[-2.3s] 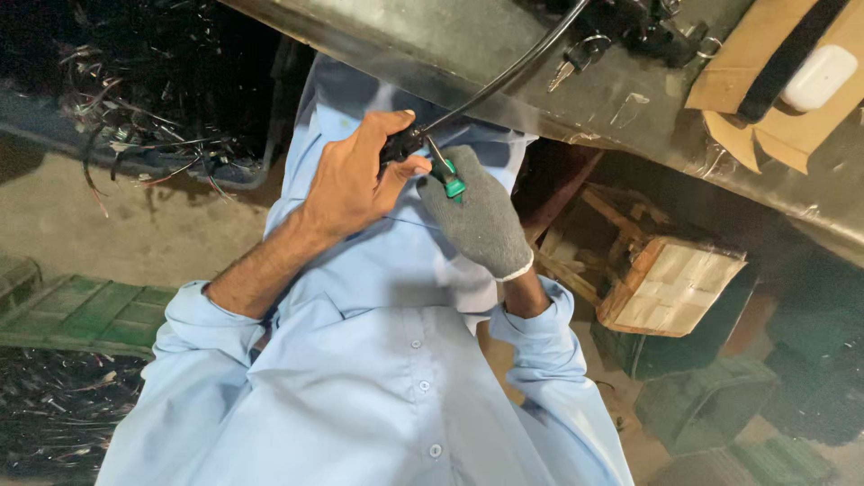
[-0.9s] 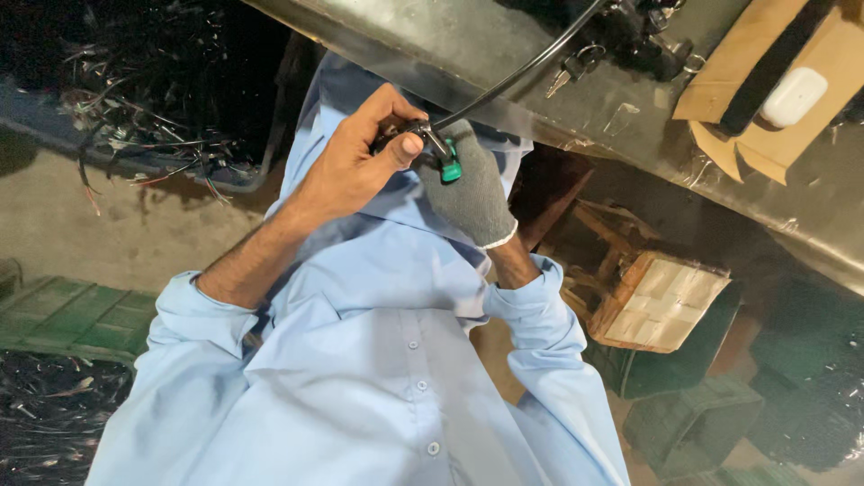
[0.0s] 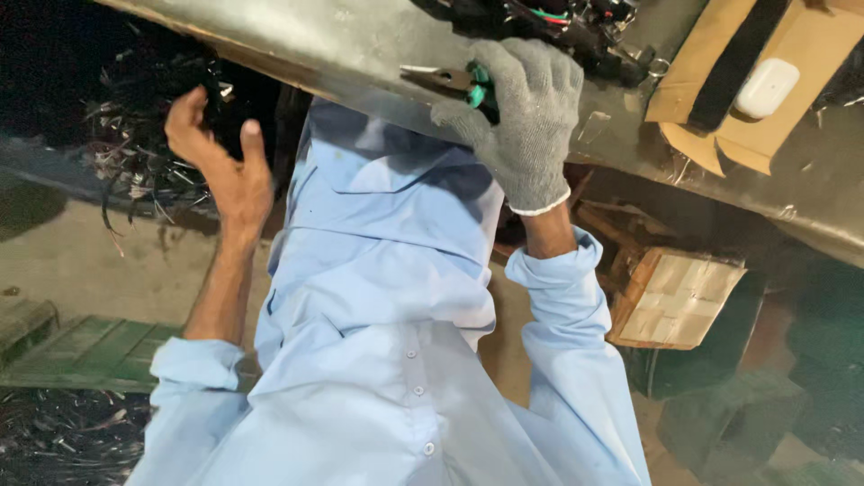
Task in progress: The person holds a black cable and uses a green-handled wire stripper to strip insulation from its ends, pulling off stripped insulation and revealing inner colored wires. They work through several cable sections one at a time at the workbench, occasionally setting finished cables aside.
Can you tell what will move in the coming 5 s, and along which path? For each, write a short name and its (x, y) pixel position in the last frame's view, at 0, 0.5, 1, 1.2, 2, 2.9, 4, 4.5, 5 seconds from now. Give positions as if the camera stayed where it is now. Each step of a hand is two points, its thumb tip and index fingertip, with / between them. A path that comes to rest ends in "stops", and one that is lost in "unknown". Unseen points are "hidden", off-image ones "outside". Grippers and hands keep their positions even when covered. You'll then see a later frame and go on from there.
green-handled pliers: (466, 86) (488, 77) (488, 77) (488, 77) (488, 77) (488, 77) (488, 77) (476, 127) (428, 175)
black cable with switch: hidden hidden hidden (516, 77) (451, 193) (524, 182) (497, 150) (486, 98) (482, 136)
right hand: (435, 108)/(484, 51) (731, 49)/(801, 28) (726, 20)/(806, 14) (748, 44)/outside (461, 216)/(460, 184) (451, 188)/(449, 170) (433, 184)/(441, 169) (494, 115)/(511, 90) (422, 179)/(421, 149)

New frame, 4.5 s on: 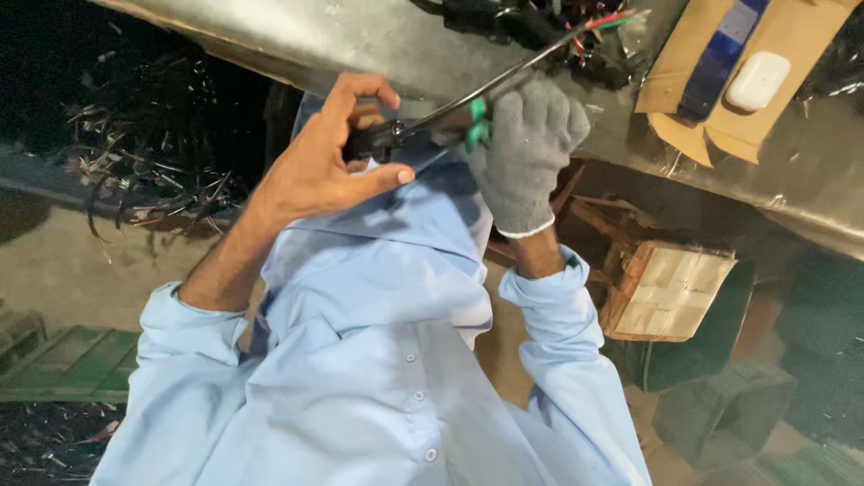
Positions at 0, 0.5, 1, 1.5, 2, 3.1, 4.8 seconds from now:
green-handled pliers: (470, 121) (422, 172) (430, 174) (424, 180) (416, 163) (470, 61) (470, 61)
black cable with switch: (479, 92) (475, 131) (473, 121) (470, 114) (472, 112) hidden hidden
left hand: (403, 173)/(390, 108) (400, 197)/(392, 165) (400, 181)/(395, 155) (399, 166)/(394, 137) (402, 157)/(389, 120) (210, 116)/(126, 93) unknown
right hand: (487, 110)/(503, 84) (416, 176)/(414, 146) (411, 182)/(423, 153) (402, 193)/(424, 175) (394, 172)/(412, 160) (767, 55)/(775, 18) (789, 51)/(836, 12)

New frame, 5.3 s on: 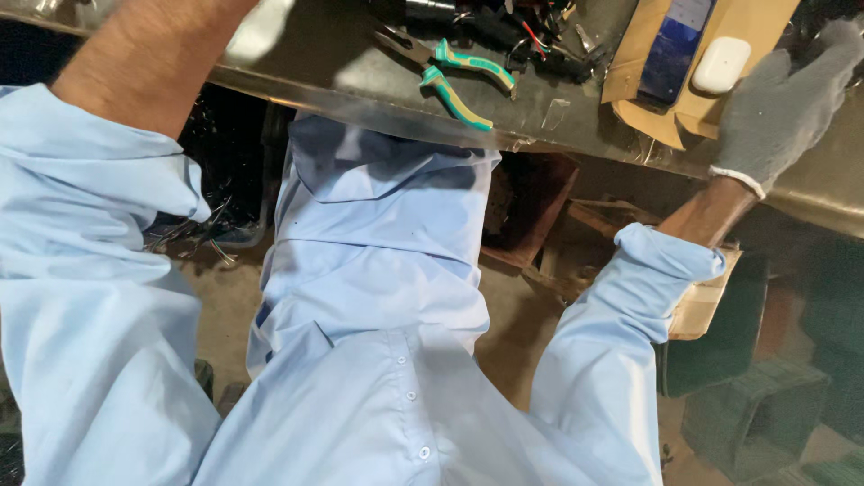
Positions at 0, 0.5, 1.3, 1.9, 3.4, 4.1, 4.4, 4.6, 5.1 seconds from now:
green-handled pliers: (439, 68) (439, 68) (439, 68) (439, 68) (439, 68) (439, 68) (439, 68) (439, 68) (446, 85)
black cable with switch: hidden hidden (416, 191) (516, 96) (512, 143) (520, 193) (512, 163) (481, 144) (443, 96)
right hand: (766, 42)/(817, 0) (605, 136)/(667, 97) (428, 201)/(424, 189) (530, 111)/(495, 130) (440, 178)/(439, 160) (414, 214)/(430, 193) (428, 197)/(436, 183) (422, 197)/(431, 181) (454, 115)/(475, 73)

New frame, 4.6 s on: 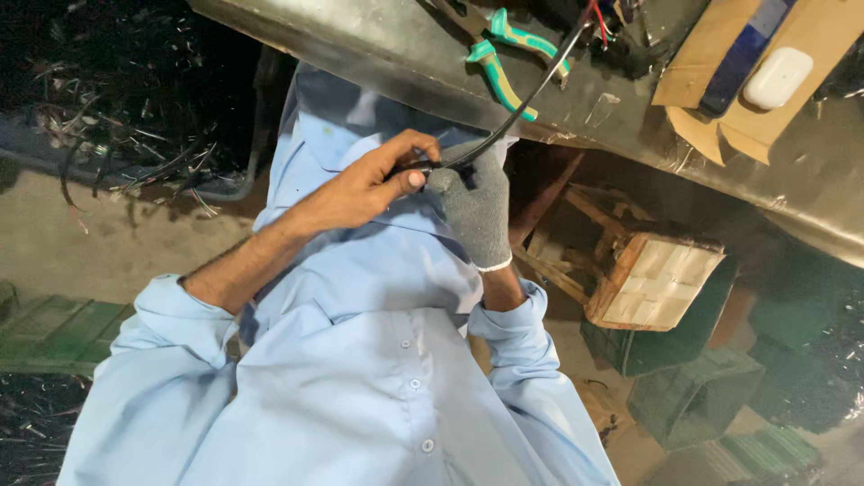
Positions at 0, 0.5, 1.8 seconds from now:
green-handled pliers: (493, 42) (484, 57) (435, 179)
black cable with switch: (506, 126) (484, 72) (488, 91)
left hand: (429, 177)/(438, 157) (394, 143)/(394, 100) (418, 170)/(397, 133)
right hand: (435, 175)/(446, 157) (486, 91)/(519, 48) (417, 189)/(434, 172)

